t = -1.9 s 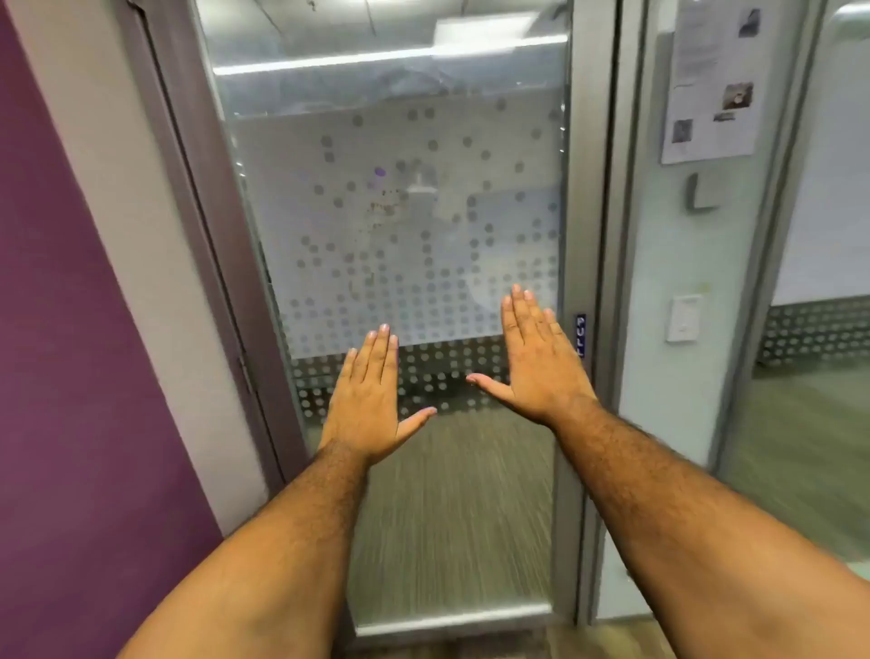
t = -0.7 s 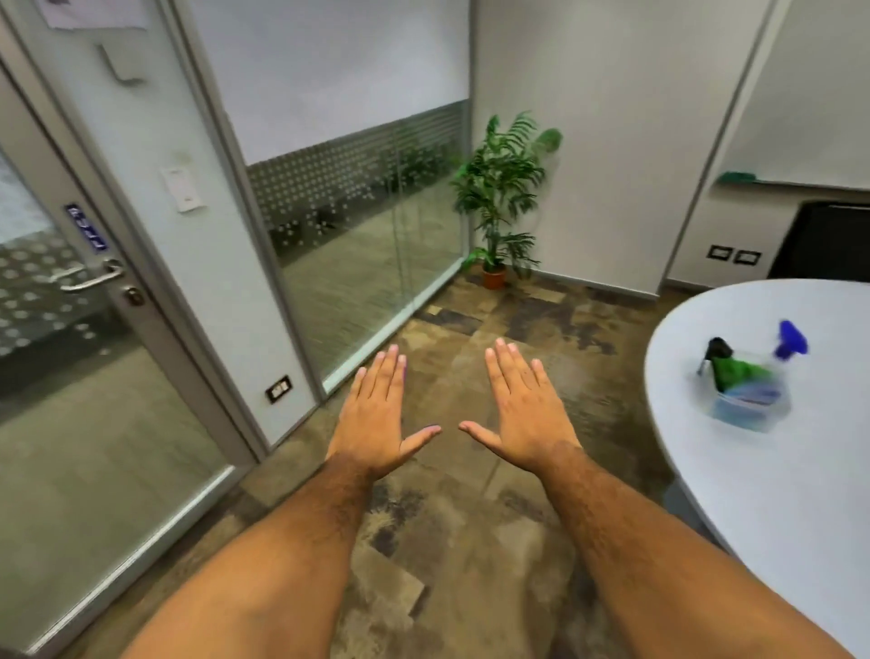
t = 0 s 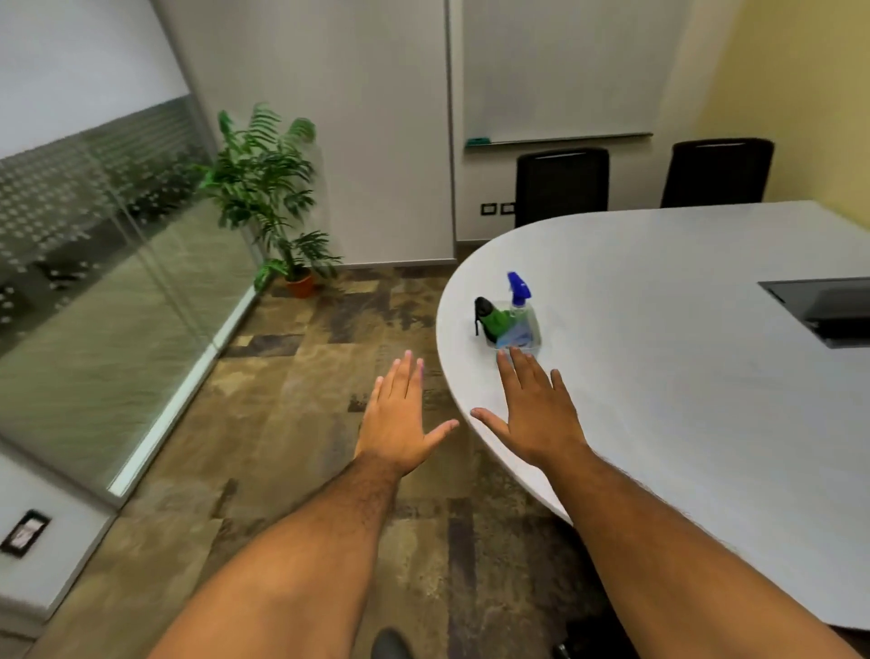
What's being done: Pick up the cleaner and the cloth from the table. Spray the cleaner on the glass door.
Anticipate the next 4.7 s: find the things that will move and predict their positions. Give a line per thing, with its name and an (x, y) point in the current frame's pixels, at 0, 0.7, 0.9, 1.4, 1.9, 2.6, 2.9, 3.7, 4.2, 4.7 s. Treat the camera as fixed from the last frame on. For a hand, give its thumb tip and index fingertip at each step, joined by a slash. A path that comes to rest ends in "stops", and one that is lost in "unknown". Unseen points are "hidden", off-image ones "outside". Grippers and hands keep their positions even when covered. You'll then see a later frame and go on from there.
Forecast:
spray bottle with blue nozzle: (518, 321) (518, 321) (518, 321) (515, 318) (468, 277) (92, 391) outside outside hidden hidden
left hand: (460, 412)/(419, 353) (499, 339)/(475, 300) (504, 326)/(484, 294) (505, 323)/(484, 301) (477, 282)/(464, 271) (95, 431)/(71, 402) outside outside unknown
right hand: (476, 400)/(506, 347) (508, 330)/(540, 313) (516, 317)/(538, 307) (509, 306)/(516, 305) (463, 251)/(465, 250) outside outside unknown

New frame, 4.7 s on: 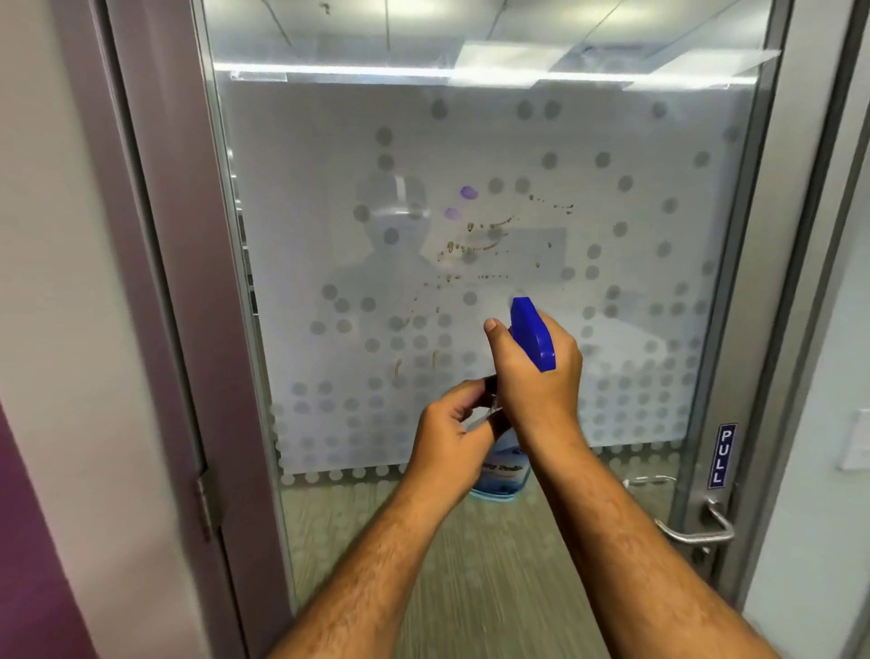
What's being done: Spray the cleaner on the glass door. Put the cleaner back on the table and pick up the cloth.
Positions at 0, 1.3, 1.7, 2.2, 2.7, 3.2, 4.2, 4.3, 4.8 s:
spray bottle with blue nozzle: (508, 419) (532, 429) (513, 442) (501, 472) outside hidden hidden hidden hidden
left hand: (500, 404)/(514, 375) (534, 402)/(534, 383) (512, 427)/(524, 398) (487, 469)/(506, 437) outside/(580, 623) unknown
right hand: (491, 323)/(506, 347) (493, 321)/(510, 334) (494, 348)/(509, 368) (474, 402)/(490, 383) (571, 628)/(600, 627) unknown

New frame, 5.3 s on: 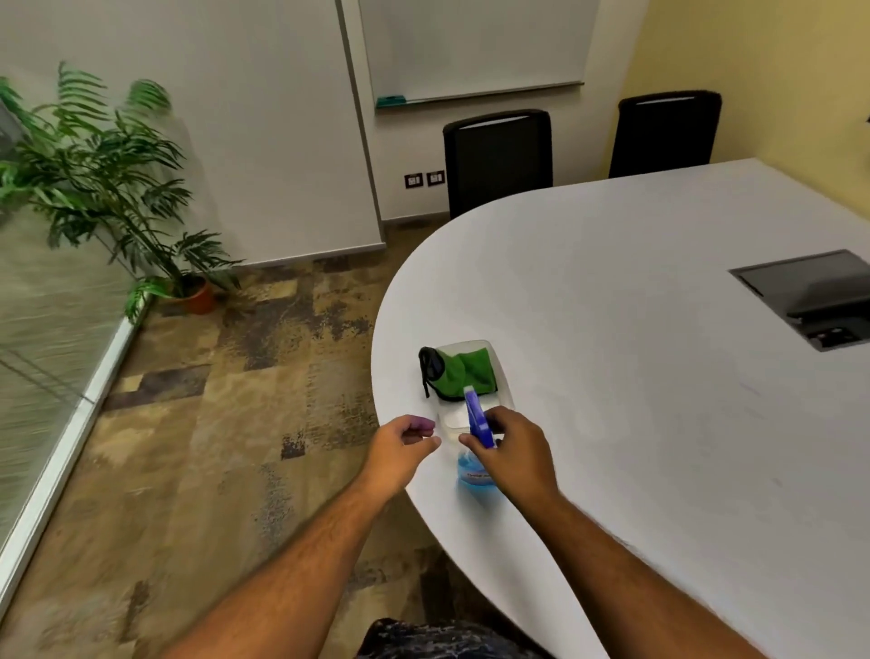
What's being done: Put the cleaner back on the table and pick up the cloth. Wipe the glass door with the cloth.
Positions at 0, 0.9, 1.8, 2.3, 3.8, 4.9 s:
green cloth with black trim: (458, 372) (458, 372) (458, 350) (437, 318) hidden hidden
left hand: (438, 440)/(435, 428) (422, 394)/(417, 384) (425, 392)/(422, 380) (411, 364)/(375, 341) unknown
right hand: (460, 435)/(481, 418) (489, 393)/(480, 379) (490, 315)/(471, 319) (454, 269)/(430, 281) unknown

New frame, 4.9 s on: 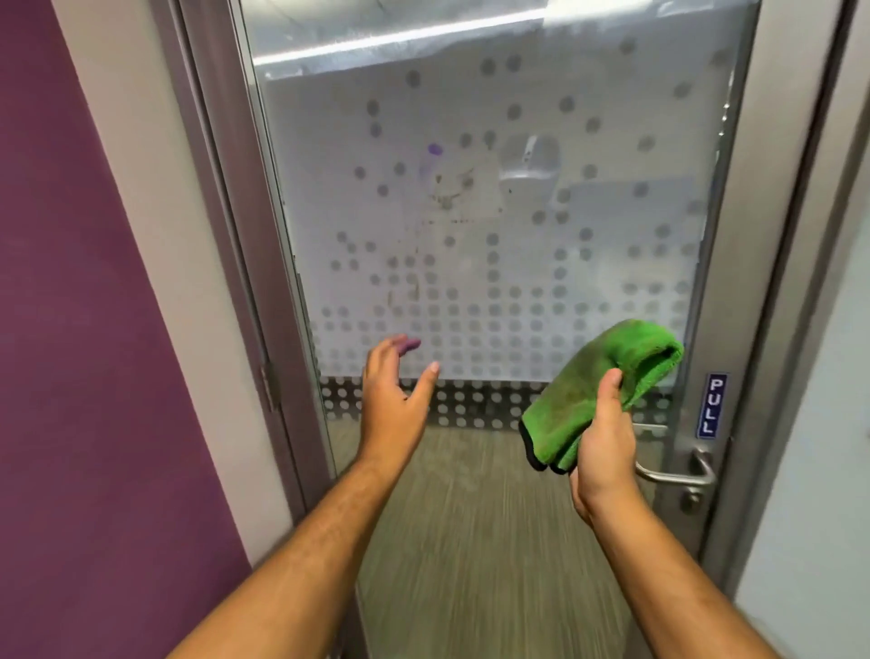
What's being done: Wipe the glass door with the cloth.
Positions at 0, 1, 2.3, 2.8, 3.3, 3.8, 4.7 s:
green cloth with black trim: (595, 390) (511, 119) (533, 170) (419, 406) (573, 321) (450, 159) (530, 161)
left hand: (434, 363)/(422, 342) (346, 237)/(325, 199) (347, 279)/(329, 246) (347, 283)/(328, 249) (351, 285)/(330, 250) stops
right hand: (610, 363)/(576, 370) (440, 118)/(470, 85) (473, 181)/(501, 142) (422, 425)/(389, 398) (544, 363)/(535, 308) (407, 203)/(404, 150) (477, 205)/(481, 143)

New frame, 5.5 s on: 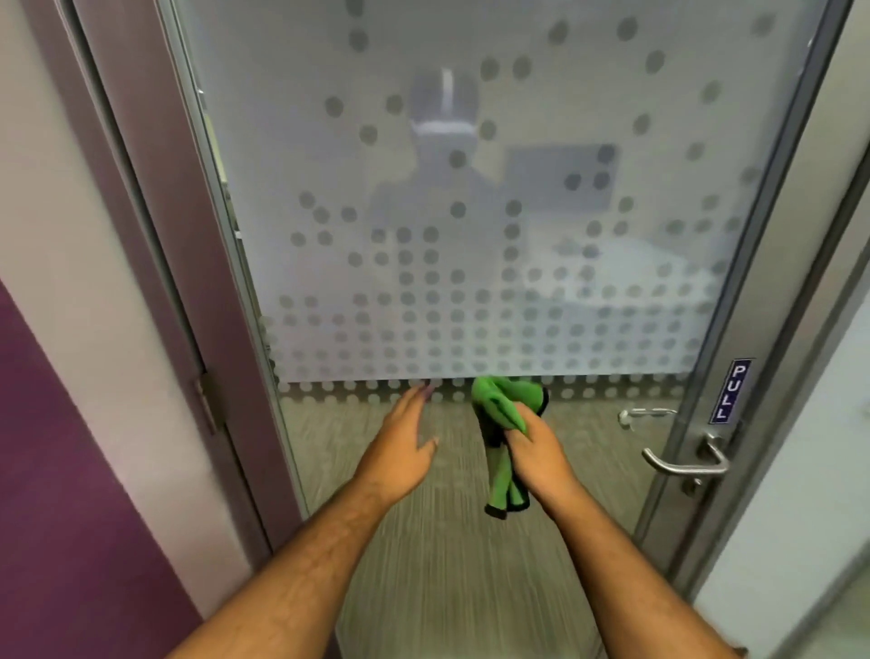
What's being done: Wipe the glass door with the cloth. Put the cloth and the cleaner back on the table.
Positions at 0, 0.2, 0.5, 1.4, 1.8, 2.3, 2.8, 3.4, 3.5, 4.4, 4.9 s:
green cloth with black trim: (506, 432) (513, 488) (557, 528) outside outside outside hidden hidden hidden hidden hidden
left hand: (437, 440)/(432, 390) (475, 459)/(465, 442) (501, 492)/(525, 510) outside outside outside unknown
right hand: (507, 432)/(491, 408) (541, 452)/(524, 447) (581, 479)/(544, 490) outside outside outside unknown

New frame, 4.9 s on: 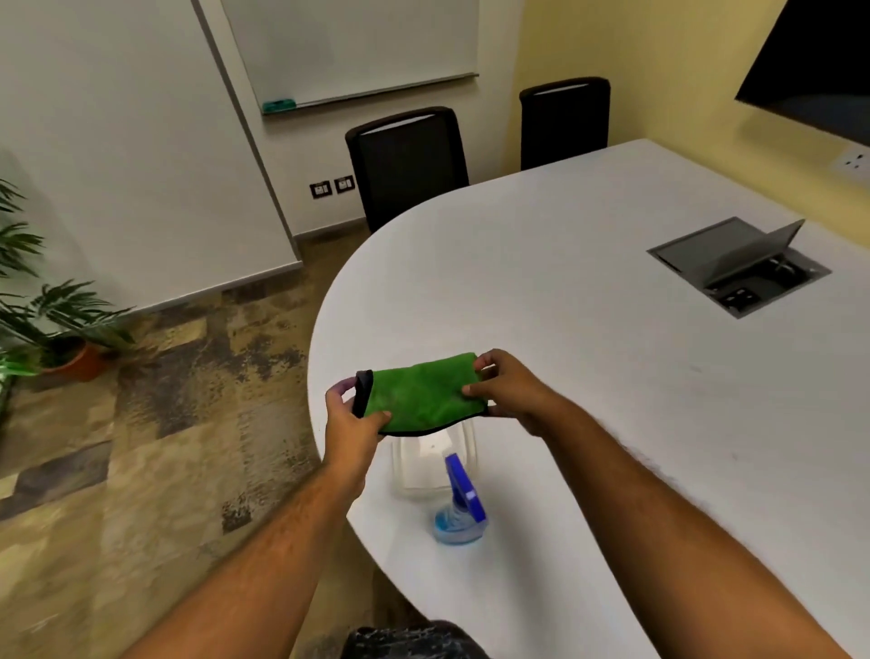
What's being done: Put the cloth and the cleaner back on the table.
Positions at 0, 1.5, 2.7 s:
spray bottle with blue nozzle: (461, 508) (461, 508) (451, 438)
green cloth with black trim: (423, 395) (447, 398) (447, 398)
left hand: (384, 416)/(356, 381) (420, 508)/(434, 470) (458, 459)/(448, 437)
right hand: (465, 395)/(474, 373) (503, 483)/(470, 461) (464, 456)/(451, 429)

